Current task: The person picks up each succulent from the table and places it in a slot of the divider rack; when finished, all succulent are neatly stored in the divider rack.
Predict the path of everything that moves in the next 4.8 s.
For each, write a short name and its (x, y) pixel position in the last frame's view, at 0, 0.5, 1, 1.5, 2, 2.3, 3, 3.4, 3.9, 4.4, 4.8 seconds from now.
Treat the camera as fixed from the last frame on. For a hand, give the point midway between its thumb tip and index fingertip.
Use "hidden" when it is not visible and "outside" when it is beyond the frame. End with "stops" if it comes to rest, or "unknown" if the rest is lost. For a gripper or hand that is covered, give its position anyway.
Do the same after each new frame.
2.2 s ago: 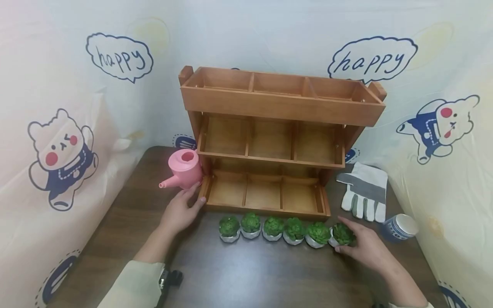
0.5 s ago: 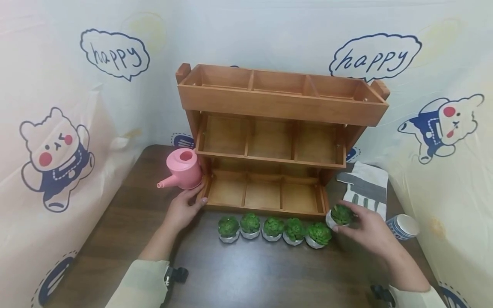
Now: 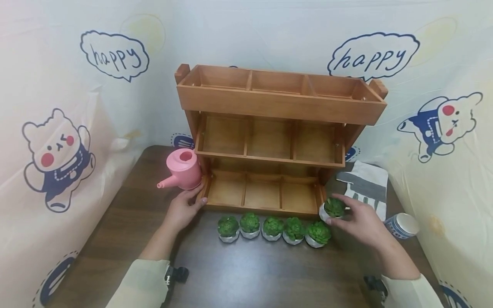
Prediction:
green succulent in white pot: (332, 210) (321, 203) (312, 200) (305, 198) (298, 198) (295, 198) stops
right hand: (322, 208) (312, 202) (303, 198) (295, 196) (288, 197) (285, 198) (287, 200) (293, 201) (300, 204) (306, 211) (307, 220)

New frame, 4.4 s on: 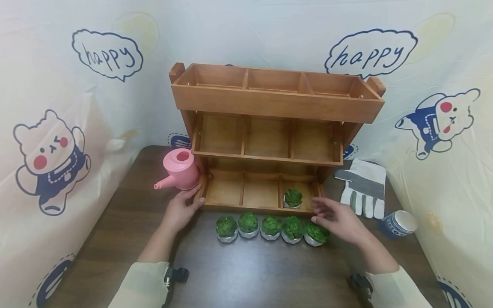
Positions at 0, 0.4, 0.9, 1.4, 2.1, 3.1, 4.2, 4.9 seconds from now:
green succulent in white pot: (316, 234) (316, 234) (316, 234) (316, 233) (317, 233) (317, 223) (294, 207) (280, 201)
right hand: (305, 210) (306, 220) (304, 229) (306, 234) (308, 233) (309, 222) (286, 209) (270, 200)

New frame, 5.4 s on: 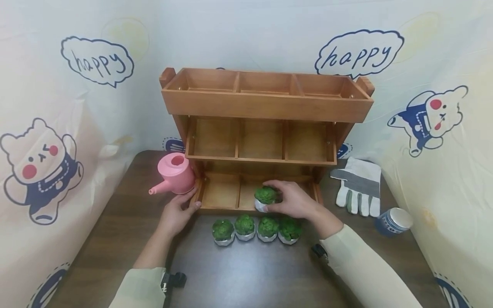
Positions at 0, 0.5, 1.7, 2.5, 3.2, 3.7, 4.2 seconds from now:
green succulent in white pot: (265, 198) (257, 194) (247, 198) stops
right hand: (257, 197) (248, 193) (241, 198) (247, 198) (259, 201) (269, 208) (275, 221)

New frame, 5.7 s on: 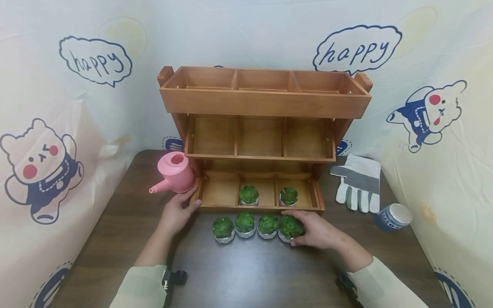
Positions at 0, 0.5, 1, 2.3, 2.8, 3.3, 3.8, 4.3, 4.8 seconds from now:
green succulent in white pot: (290, 228) (290, 228) (290, 222) (276, 211) (268, 207) (260, 203) (248, 201) (236, 199) (225, 194)
right hand: (279, 228) (279, 227) (280, 221) (266, 211) (259, 206) (250, 203) (239, 200) (226, 198) (214, 192)

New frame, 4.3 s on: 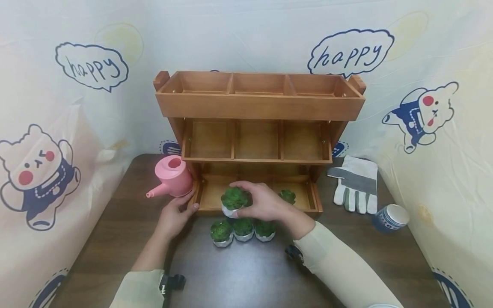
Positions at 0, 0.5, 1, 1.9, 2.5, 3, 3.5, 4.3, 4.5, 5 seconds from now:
green succulent in white pot: (233, 202) (222, 197) (216, 193) (207, 193) (206, 198) stops
right hand: (224, 201) (212, 195) (205, 191) (197, 193) (199, 197) (203, 195) (213, 194) (224, 194) (228, 197) (237, 201)

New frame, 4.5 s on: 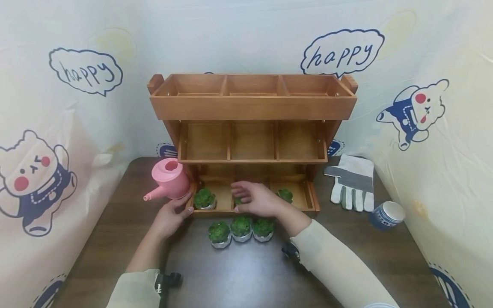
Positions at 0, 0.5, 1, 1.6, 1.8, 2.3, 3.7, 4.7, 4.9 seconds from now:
green succulent in white pot: (263, 230) (263, 230) (263, 230) (263, 230) (263, 230) (262, 228) (264, 226) (267, 215) (268, 211)
right hand: (224, 198) (234, 202) (242, 207) (249, 215) (251, 219) (253, 227) (256, 227) (259, 215) (261, 213)

